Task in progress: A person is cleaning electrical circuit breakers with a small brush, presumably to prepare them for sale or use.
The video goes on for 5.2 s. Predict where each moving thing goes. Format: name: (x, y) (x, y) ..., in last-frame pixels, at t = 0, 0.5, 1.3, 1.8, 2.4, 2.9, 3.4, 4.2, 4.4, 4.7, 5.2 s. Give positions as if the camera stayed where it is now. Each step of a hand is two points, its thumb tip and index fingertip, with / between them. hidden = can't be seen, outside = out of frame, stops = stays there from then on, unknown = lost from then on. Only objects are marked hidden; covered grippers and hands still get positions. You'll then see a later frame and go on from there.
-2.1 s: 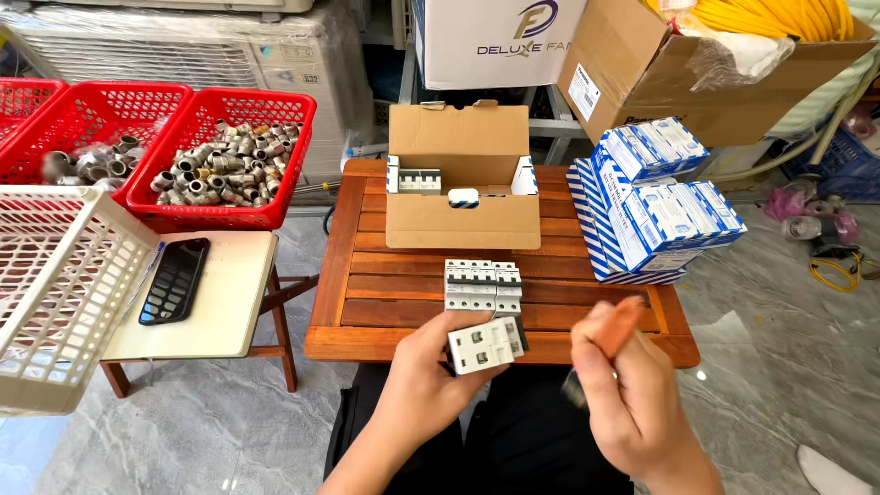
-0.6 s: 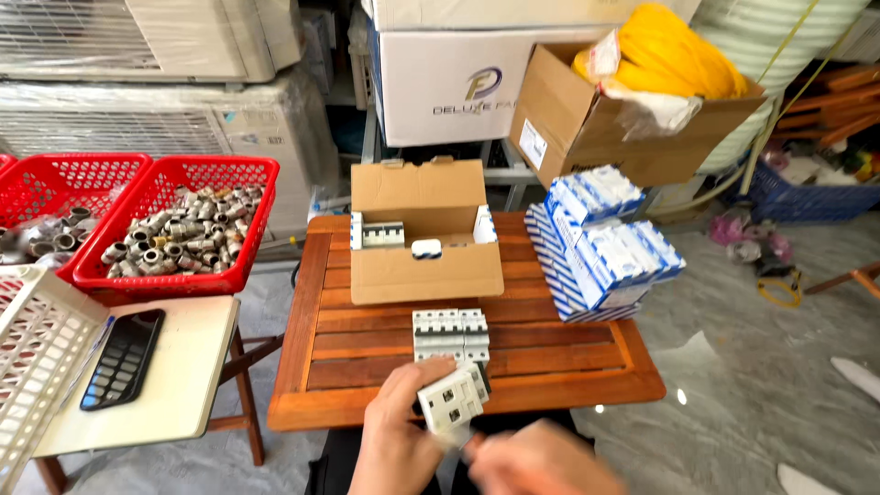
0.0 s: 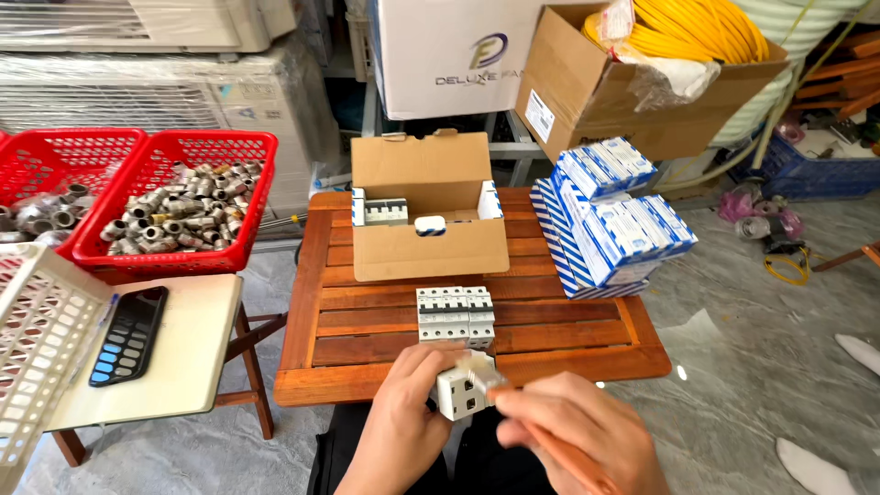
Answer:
orange-handled paintbrush: (539, 433) (533, 461) (515, 452) (563, 415) (613, 380) (529, 354) (549, 349) (559, 349) (492, 414) (533, 382) (479, 433)
white two-pole circuit breaker: (466, 386) (463, 384) (459, 380) (472, 375) (441, 356) (448, 373) (449, 357) (443, 354) (454, 353) (441, 350) (429, 351)
left hand: (436, 402)/(469, 356) (445, 400)/(468, 358) (459, 388)/(461, 349) (453, 387)/(473, 347) (471, 377)/(450, 342) (443, 366)/(461, 347) (406, 349)/(435, 314) (389, 348)/(417, 309) (398, 343)/(429, 304) (383, 342)/(412, 303) (371, 339)/(399, 300)
right hand: (498, 430)/(492, 408) (514, 468)/(506, 442) (520, 457)/(512, 447) (509, 391)/(502, 394) (584, 358)/(570, 379) (477, 382)/(528, 387) (528, 342)/(520, 365) (523, 347)/(515, 338) (470, 381)/(464, 367) (504, 365)/(494, 353) (456, 406)/(451, 391)

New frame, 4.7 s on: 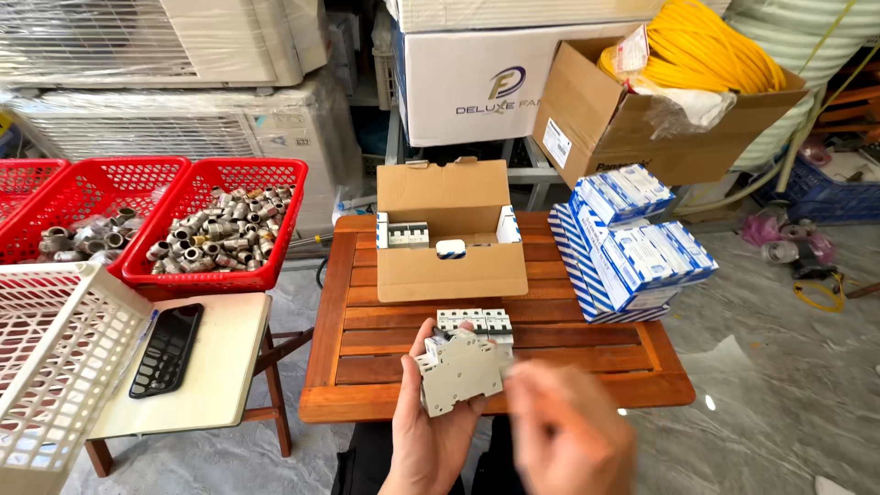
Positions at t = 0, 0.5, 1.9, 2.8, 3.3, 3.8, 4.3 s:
orange-handled paintbrush: (550, 403) (497, 451) (507, 448) (526, 456) (579, 394) (572, 416) (534, 428)
white two-pole circuit breaker: (459, 370) (448, 370) (454, 376) (453, 374) (453, 376) (489, 394) (486, 408)
left hand: (404, 360)/(431, 323) (392, 357)/(419, 320) (406, 351)/(439, 324) (406, 350)/(441, 323) (404, 351)/(439, 322) (461, 369)/(482, 372) (485, 381)/(509, 378)
right hand: (521, 385)/(512, 373) (475, 424)/(470, 409) (461, 458)/(454, 436) (489, 462)/(486, 443) (534, 411)/(525, 392) (494, 440)/(552, 444) (494, 436)/(553, 439)

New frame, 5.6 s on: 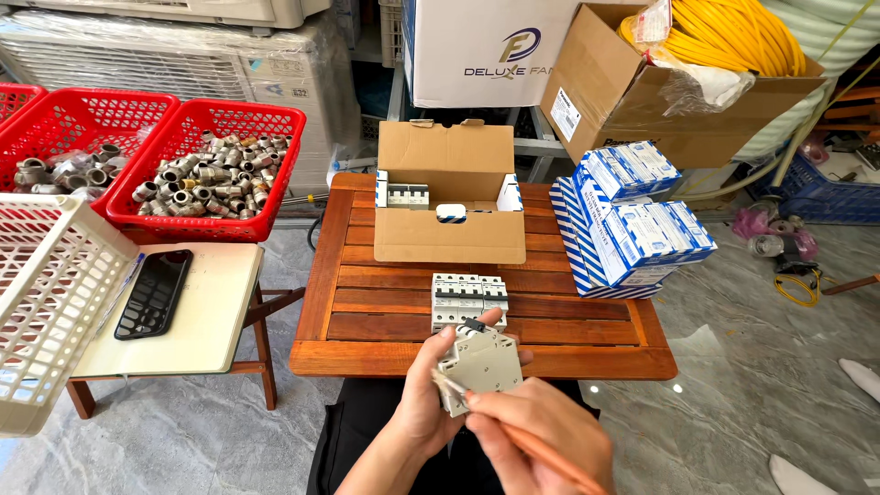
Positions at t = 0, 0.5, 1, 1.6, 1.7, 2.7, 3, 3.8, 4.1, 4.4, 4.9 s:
orange-handled paintbrush: (520, 436) (531, 441) (566, 429) (507, 466) (522, 430) (541, 467) (547, 444) (629, 383) (579, 371) (535, 337) (526, 158)
white two-pole circuit breaker: (478, 366) (465, 369) (454, 362) (469, 380) (476, 380) (469, 376) (468, 377) (491, 383) (498, 371) (491, 350) (490, 182)
left hand: (452, 329)/(501, 313) (437, 327)/(491, 311) (425, 321)/(480, 308) (448, 329)/(497, 327) (463, 336)/(510, 337) (453, 331)/(507, 333) (453, 332)/(507, 333) (533, 446)/(515, 340) (524, 410)/(506, 315) (519, 376)/(489, 286) (411, 276)/(392, 252)
right hand: (488, 404)/(479, 389) (493, 423)/(486, 409) (520, 408)/(516, 395) (457, 466)/(461, 436) (475, 434)/(476, 412) (508, 467)/(504, 438) (519, 435)/(514, 412) (600, 391)/(604, 417) (518, 407)/(531, 341) (490, 373)/(496, 311) (494, 198)/(502, 179)

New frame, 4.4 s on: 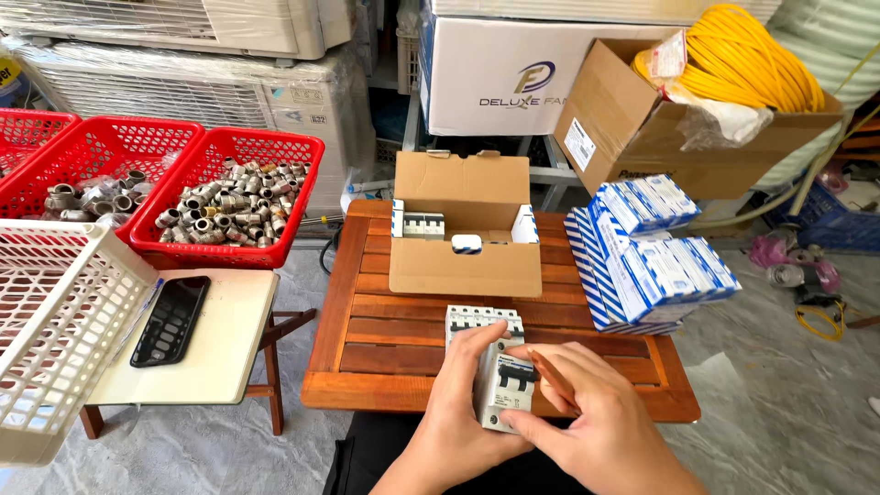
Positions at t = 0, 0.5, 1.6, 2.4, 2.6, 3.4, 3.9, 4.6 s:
orange-handled paintbrush: (553, 378) (540, 191) (475, 191) (485, 193) (551, 228) (582, 405) (584, 425) (602, 451)
white two-pole circuit breaker: (507, 391) (504, 213) (458, 219) (453, 225) stops
white two-pole circuit breaker: (458, 325) (458, 325) (458, 325) (458, 325) (458, 325) (467, 366) (521, 404) (484, 408)
left hand: (536, 419)/(506, 325) (423, 306)/(406, 282) (422, 320)/(407, 290) (418, 317)/(400, 287) (410, 316)/(388, 302) (486, 399)/(457, 325) (510, 435)/(503, 368) (510, 432)/(495, 383)
right hand: (505, 414)/(512, 349) (508, 230)/(517, 210) (462, 233)/(476, 213) (464, 225)/(466, 164) (518, 260)/(547, 251) (529, 428)/(564, 436) (515, 438)/(574, 454) (529, 455)/(591, 478)

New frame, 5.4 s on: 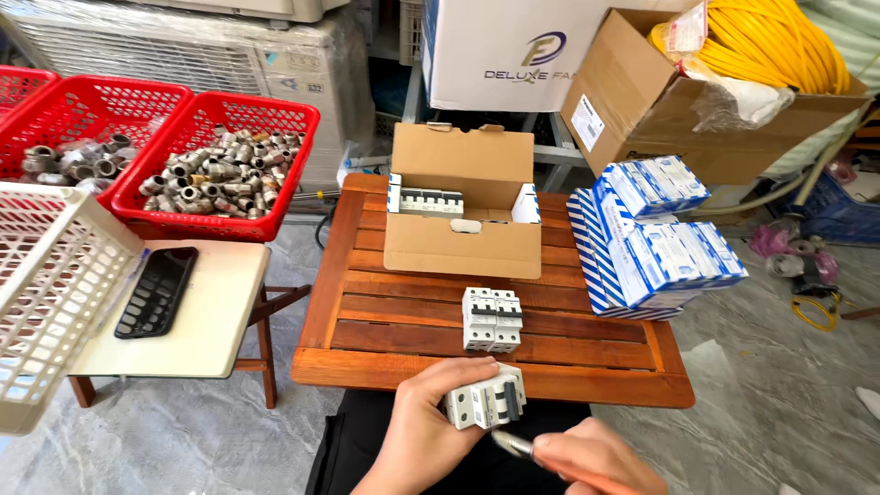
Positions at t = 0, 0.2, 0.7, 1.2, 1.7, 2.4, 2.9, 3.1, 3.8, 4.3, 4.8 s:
orange-handled paintbrush: (564, 465) (556, 446) (571, 458) (625, 437) (567, 455) (614, 431) (562, 452) (536, 459) (483, 470) (651, 444) (545, 447)
left hand: (497, 412)/(499, 371) (501, 412)/(503, 369) (501, 409)/(511, 365) (485, 401)/(506, 362) (487, 401)/(504, 355) (487, 401)/(501, 359) (481, 401)/(499, 362) (481, 404)/(503, 364) (480, 413)/(501, 363) (505, 414)/(499, 370) (492, 422)/(509, 387)
right hand: (560, 477)/(541, 445) (551, 481)/(552, 471) (563, 458)/(571, 432) (577, 406)/(571, 402) (543, 433)/(537, 421) (565, 406)/(560, 398) (522, 422)/(519, 421) (504, 438)/(506, 422) (495, 448)/(502, 451) (616, 421)/(596, 432) (493, 432)/(547, 464)

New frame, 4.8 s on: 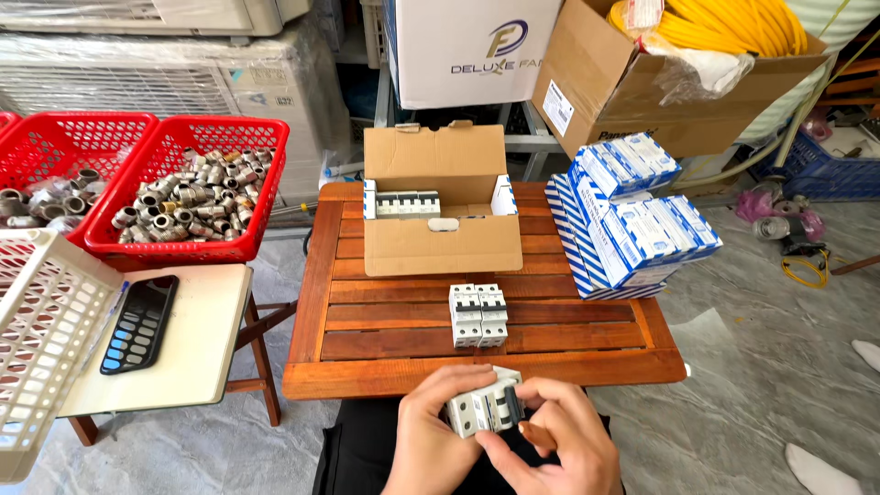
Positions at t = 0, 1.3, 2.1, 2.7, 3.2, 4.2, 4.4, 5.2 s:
orange-handled paintbrush: (536, 437) (543, 422) (636, 449) (615, 439) (539, 483) (607, 437) (623, 410) (614, 415)
white two-pole circuit breaker: (485, 407) (500, 394) (491, 393) (494, 392) (484, 392) (484, 397) stops
left hand: (485, 418)/(497, 382) (491, 413)/(508, 377) (517, 410)/(501, 374) (518, 406)/(507, 367) (505, 412)/(497, 370) (505, 419)/(495, 374) stops
right hand: (485, 428)/(540, 454) (504, 404)/(533, 443) (608, 420)/(596, 410) (574, 405)/(559, 395) (507, 472)/(504, 442) (571, 422)/(552, 413) (578, 398)/(567, 390) (575, 396)/(561, 387)

